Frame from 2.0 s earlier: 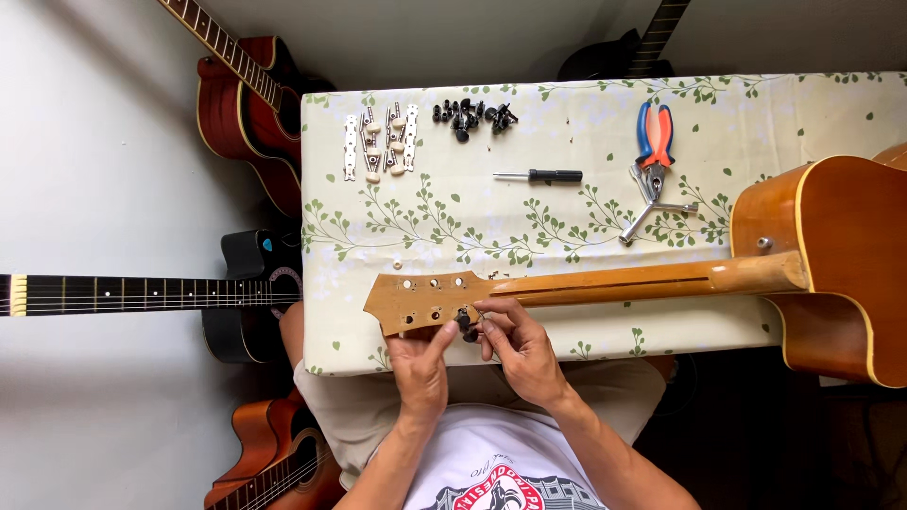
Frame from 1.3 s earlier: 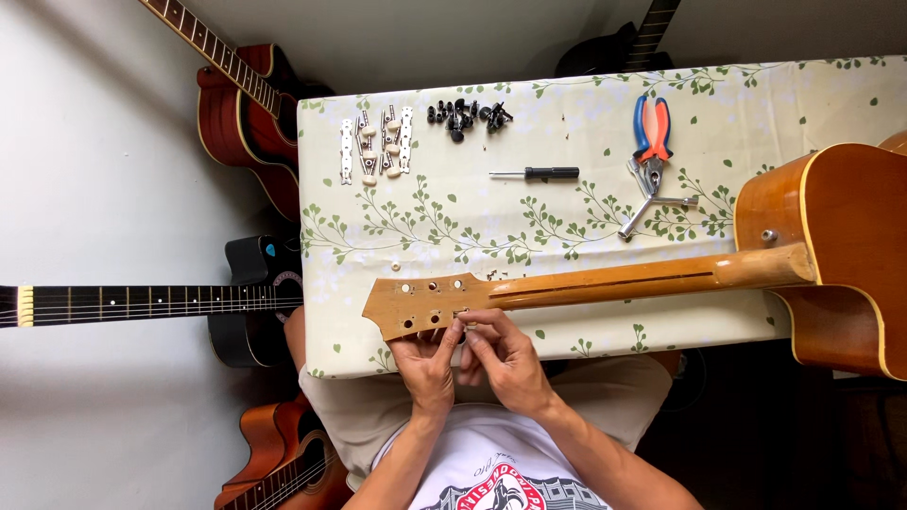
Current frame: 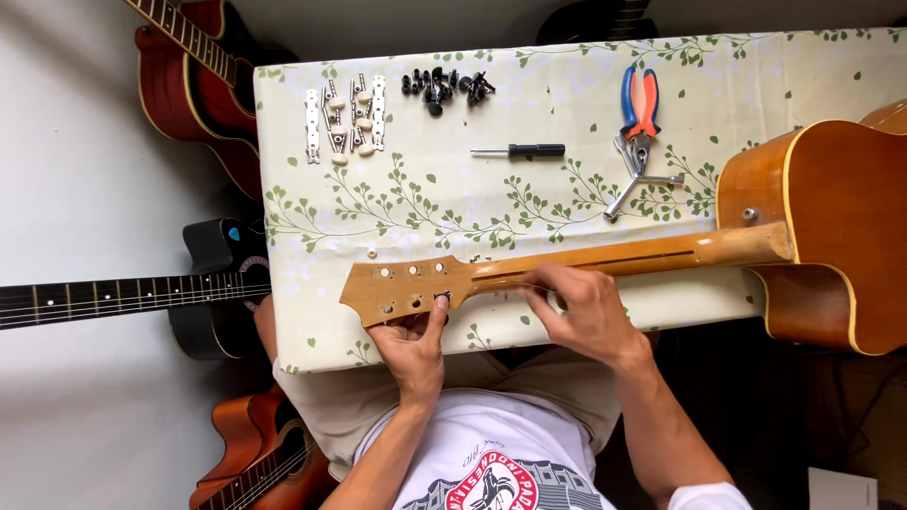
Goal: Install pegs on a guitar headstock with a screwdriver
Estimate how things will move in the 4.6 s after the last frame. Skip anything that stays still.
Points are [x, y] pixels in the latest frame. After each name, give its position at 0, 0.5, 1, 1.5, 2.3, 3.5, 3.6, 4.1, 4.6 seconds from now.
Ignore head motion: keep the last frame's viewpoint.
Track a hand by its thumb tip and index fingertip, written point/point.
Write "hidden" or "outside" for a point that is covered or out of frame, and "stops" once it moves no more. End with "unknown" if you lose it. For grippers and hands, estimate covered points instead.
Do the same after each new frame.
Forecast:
left hand: [444, 297]/[391, 285] [440, 303]/[397, 289] [426, 304]/[401, 282] [426, 323]/[351, 295] [417, 314]/[424, 312] [426, 316]/[421, 307] [429, 314]/[413, 303] [434, 296]/[411, 296] [431, 298]/[412, 300]
right hand: [521, 293]/[517, 288] [514, 305]/[514, 301] [507, 302]/[504, 297] [463, 306]/[460, 302] [450, 309]/[426, 296] [446, 320]/[430, 318] [453, 315]/[437, 312] [469, 291]/[465, 298] [462, 290]/[456, 294]

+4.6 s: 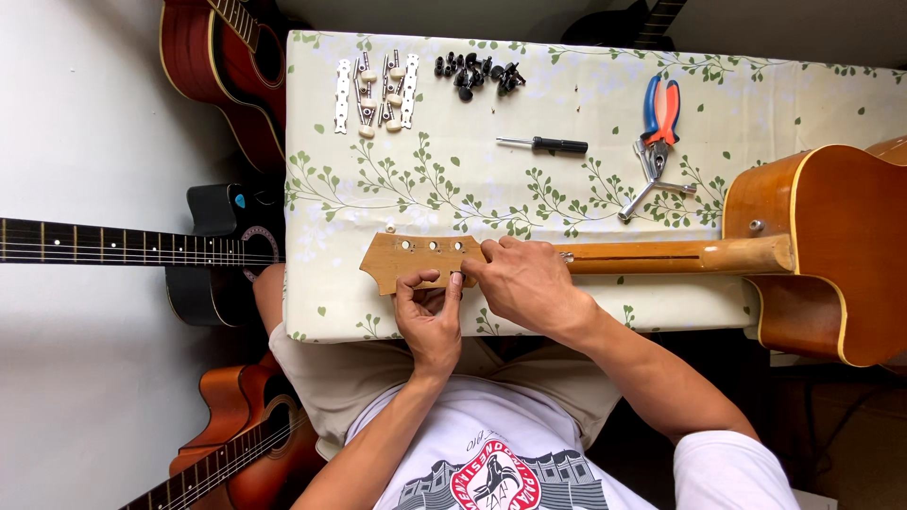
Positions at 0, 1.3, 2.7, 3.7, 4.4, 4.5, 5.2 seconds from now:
thin clear-handled screwdriver: [546, 259] hidden [498, 252] [510, 228] [499, 235] [499, 234] [527, 256]
left hand: [454, 277]/[434, 278] [455, 279]/[438, 283] [465, 285]/[445, 270] stops
right hand: [487, 272]/[480, 276] [491, 271]/[488, 269] [530, 259]/[521, 263] [509, 230]/[518, 202] [499, 232]/[502, 203] [498, 235]/[499, 208] [517, 268]/[510, 261]

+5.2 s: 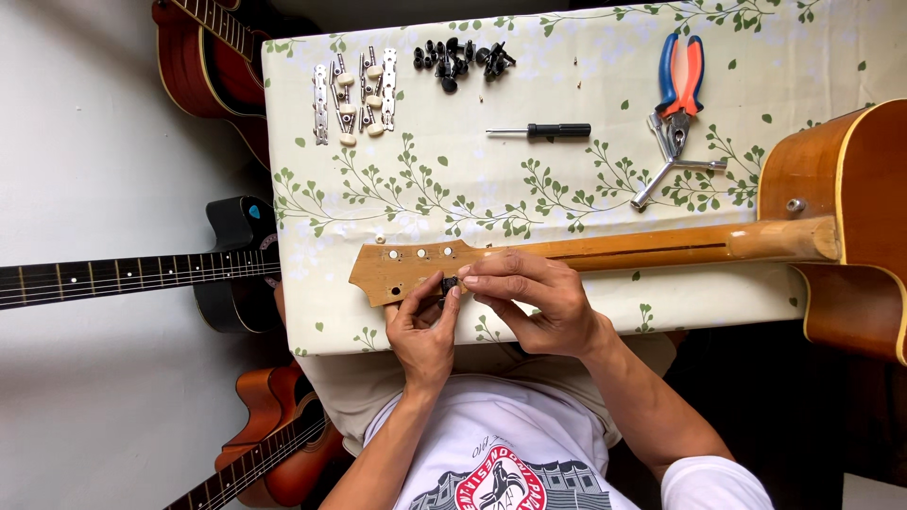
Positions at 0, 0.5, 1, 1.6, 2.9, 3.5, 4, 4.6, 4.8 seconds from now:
thin clear-handled screwdriver: [485, 279] [472, 284] [465, 281] hidden hidden hidden hidden [487, 283] [562, 271]
left hand: [455, 293]/[435, 274] [452, 295]/[433, 277] [448, 296]/[433, 282] [448, 297]/[434, 289] [448, 296]/[432, 294] [449, 297]/[432, 296] [450, 297]/[433, 298] [449, 299]/[430, 298] [442, 301]/[425, 294]
right hand: [476, 293]/[463, 288] [456, 298]/[459, 270] [467, 293]/[482, 271] [477, 301]/[472, 285] [473, 291]/[485, 277] [466, 298]/[475, 279] [497, 299]/[474, 288] [494, 291]/[493, 285] [555, 278]/[563, 271]

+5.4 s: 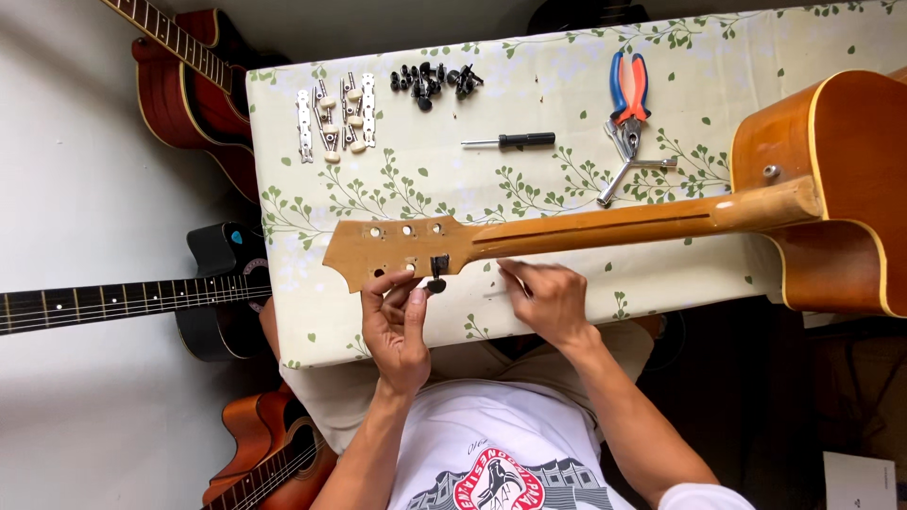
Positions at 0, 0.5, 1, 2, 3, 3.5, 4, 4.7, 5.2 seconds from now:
black tuning peg: [469, 76] [469, 76] [469, 76] [469, 76] [469, 76] [454, 82] [460, 82] [465, 64] [444, 237]
thin clear-handled screwdriver: [516, 286] [478, 273] [487, 280] [459, 343] [481, 58] [468, 76] [487, 34] [501, 17] [479, 189]
honey-brown acoustic guitar: [737, 213] [736, 217] [730, 218] [706, 226] stops
left hand: [416, 296]/[407, 279] [413, 296]/[406, 278] [416, 295]/[416, 280] [432, 307]/[433, 301] [412, 305]/[419, 306] [412, 306]/[418, 307] [412, 306]/[417, 307] [412, 308]/[417, 307] [388, 305]/[398, 309]
right hand: [507, 272]/[502, 273] [477, 259]/[485, 267] [473, 276]/[480, 277] [442, 308]/[435, 304] [476, 81]/[472, 72] [469, 93]/[452, 81] [476, 60]/[483, 71] [471, 50]/[484, 62] [449, 215]/[452, 223]

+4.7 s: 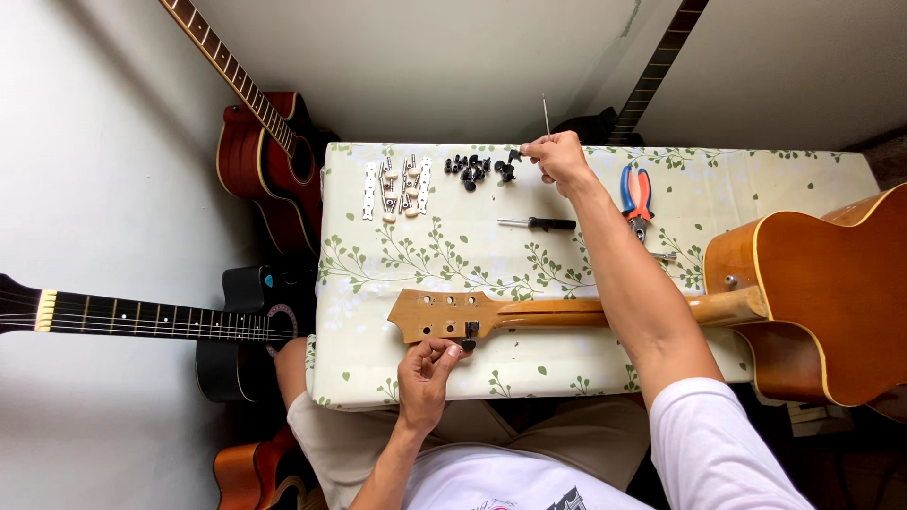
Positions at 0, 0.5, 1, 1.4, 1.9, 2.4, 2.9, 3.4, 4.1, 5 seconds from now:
black tuning peg: [514, 156] [490, 289] [456, 335] [457, 337] [454, 330] stops
thin clear-handled screwdriver: [547, 126] [525, 252] [492, 291] [500, 313] [476, 329] [469, 334] hidden hidden hidden hidden
left hand: [455, 349]/[458, 350] [431, 345]/[439, 351] [434, 347]/[440, 352] [439, 344]/[446, 346] [439, 345]/[445, 345] [439, 346]/[444, 346] [442, 344]/[447, 344] [448, 344]/[452, 343] [460, 340]/[446, 319] [455, 336]/[447, 321]
right hand: [520, 146]/[530, 156] [496, 271]/[499, 278] [464, 315]/[464, 321] [468, 318]/[471, 300] [462, 330]/[453, 320] [465, 328]/[455, 324] [496, 350]/[461, 333] [495, 355]/[462, 338] [509, 332]/[480, 328] [505, 325]/[480, 327]

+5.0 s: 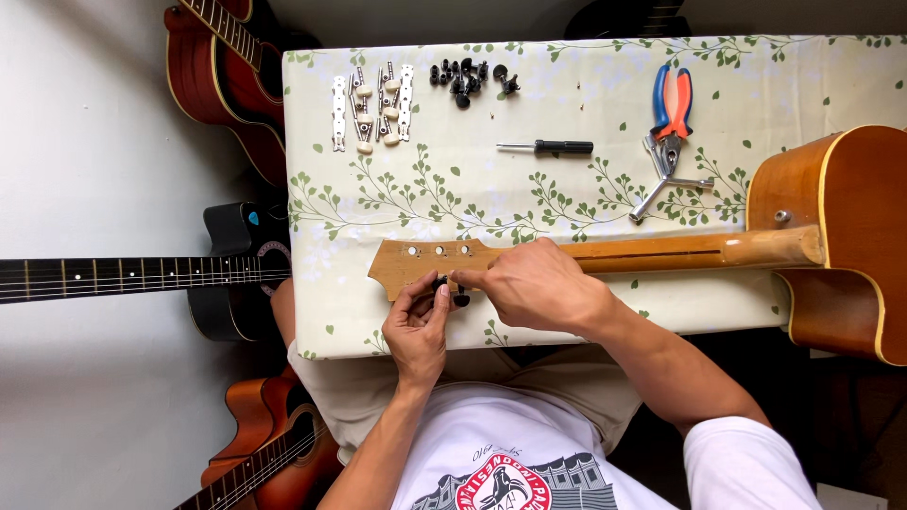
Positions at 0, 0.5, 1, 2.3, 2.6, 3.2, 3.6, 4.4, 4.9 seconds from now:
left hand: [444, 290]/[435, 273] [443, 291]/[434, 272] [444, 292]/[435, 275] [439, 291]/[431, 274] [431, 290]/[413, 268] [435, 292]/[411, 266] [437, 294]/[423, 274] [439, 293]/[430, 284] [438, 294]/[431, 286]
right hand: [497, 283]/[469, 284] [486, 285]/[467, 284] [469, 284]/[457, 282] [461, 278]/[455, 267] [466, 286]/[457, 271] [441, 301]/[457, 285] [467, 293]/[477, 282] [468, 292]/[477, 286] [459, 295]/[480, 288]

